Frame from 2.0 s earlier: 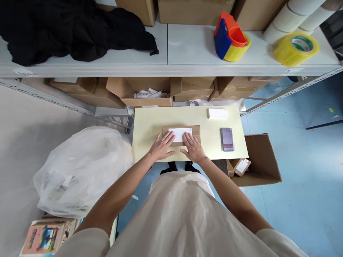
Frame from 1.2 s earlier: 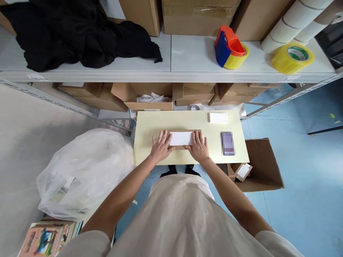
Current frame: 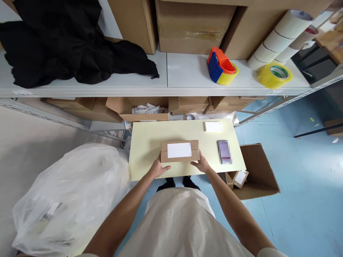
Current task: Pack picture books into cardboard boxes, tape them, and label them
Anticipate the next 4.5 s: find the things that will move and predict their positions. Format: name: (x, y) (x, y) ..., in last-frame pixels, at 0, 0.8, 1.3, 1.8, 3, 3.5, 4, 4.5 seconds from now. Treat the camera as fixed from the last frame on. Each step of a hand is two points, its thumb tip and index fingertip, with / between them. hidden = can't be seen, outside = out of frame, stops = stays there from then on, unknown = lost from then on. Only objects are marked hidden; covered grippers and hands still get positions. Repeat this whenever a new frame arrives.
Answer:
flat cardboard box with white label: (180, 151) (184, 152) (228, 182) (257, 185) (242, 168) stops
left hand: (169, 166)/(165, 152) (171, 156)/(172, 148) (247, 184)/(244, 173) unknown
right hand: (192, 162)/(196, 145) (210, 164)/(205, 158) (285, 222)/(276, 212) (307, 229)/(313, 226) (222, 161)/(222, 154) (215, 157)/(214, 149) (170, 181)/(165, 176) (119, 225)/(116, 227)

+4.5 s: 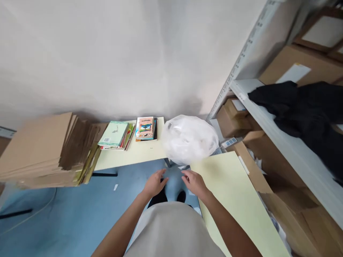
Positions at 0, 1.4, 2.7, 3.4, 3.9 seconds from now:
pink picture book with tree on cover: (145, 128) (145, 135) (177, 172) (232, 227) (242, 226)
left hand: (168, 178)/(169, 171) (136, 135)/(135, 135) (168, 167)/(171, 163) (228, 218)/(224, 213) (237, 211)/(233, 207)
right hand: (184, 177)/(180, 173) (141, 136)/(145, 134) (194, 165)/(193, 164) (272, 249)/(263, 239) (279, 256)/(278, 247)

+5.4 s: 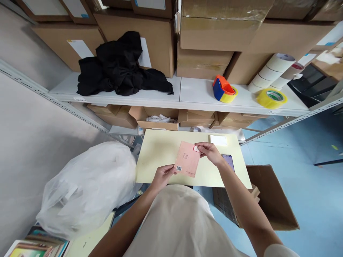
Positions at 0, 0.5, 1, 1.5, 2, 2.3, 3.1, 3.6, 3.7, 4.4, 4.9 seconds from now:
left hand: (176, 169)/(178, 166) (176, 168)/(178, 166) (178, 172)/(178, 167) (181, 173)/(182, 172) (176, 173)/(178, 173) (174, 171)/(175, 166) (173, 169)/(175, 166) (173, 170)/(174, 169) (173, 170)/(175, 169) (177, 172)/(177, 170) (170, 170)/(171, 167)
right hand: (198, 147)/(194, 146) (199, 150)/(194, 147) (192, 149)/(190, 149) (191, 149)/(189, 147) (198, 146)/(193, 148) (198, 146)/(193, 144) (189, 148)/(194, 153) (195, 146)/(194, 144) (195, 145)/(194, 144) (191, 149)/(190, 147) (189, 145)/(187, 146)

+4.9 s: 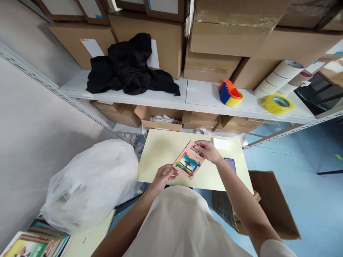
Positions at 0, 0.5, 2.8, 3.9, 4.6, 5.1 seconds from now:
pink picture book with tree on cover: (190, 160) (180, 155) (154, 137) stops
orange and blue tape dispenser with yellow tape: (230, 94) (230, 94) (230, 94) (227, 94) (229, 133) (216, 165)
left hand: (175, 170)/(175, 168) (168, 166)/(169, 167) (152, 146)/(148, 143) (231, 95)/(228, 96) (228, 143)/(223, 131) (215, 173)/(211, 165)
right hand: (194, 147)/(192, 148) (191, 146)/(190, 147) (163, 140)/(165, 138) (235, 93)/(236, 91) unknown

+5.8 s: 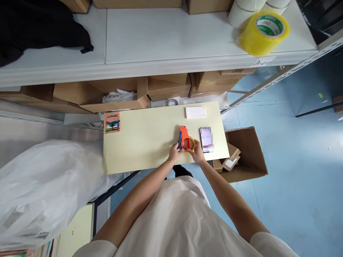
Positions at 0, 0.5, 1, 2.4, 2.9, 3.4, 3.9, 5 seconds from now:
white foam wrapping sheet: hidden hidden hidden hidden outside outside outside (134, 152)
left hand: (184, 150)/(182, 142) (181, 156)/(177, 150) (166, 167)/(163, 160) (29, 207)/(6, 198) (12, 209)/(9, 200) outside outside (105, 151)/(108, 151)
right hand: (187, 149)/(194, 139) (190, 151)/(195, 141) (194, 156)/(192, 150) (10, 207)/(5, 210) outside unknown

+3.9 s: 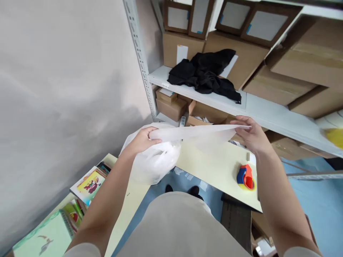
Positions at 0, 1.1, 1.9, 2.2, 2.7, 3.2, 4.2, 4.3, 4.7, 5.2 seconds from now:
pink picture book with tree on cover: (194, 133) (194, 133) (194, 133) (194, 133) (193, 133) (194, 135) (216, 169) stops
white foam wrapping sheet: (201, 137) (215, 160) (207, 160) stops
left hand: (163, 141)/(162, 134) (194, 148)/(193, 149) (197, 167)/(198, 156) (195, 166)/(197, 155) (193, 138)/(189, 135) unknown
right hand: (234, 129)/(235, 120) (241, 167)/(240, 161) (216, 177)/(219, 166) (216, 174)/(218, 165) (203, 147)/(204, 144) (198, 138)/(197, 137) (222, 176)/(220, 173) (222, 176)/(220, 174) (223, 177)/(228, 173) (221, 173)/(222, 173)

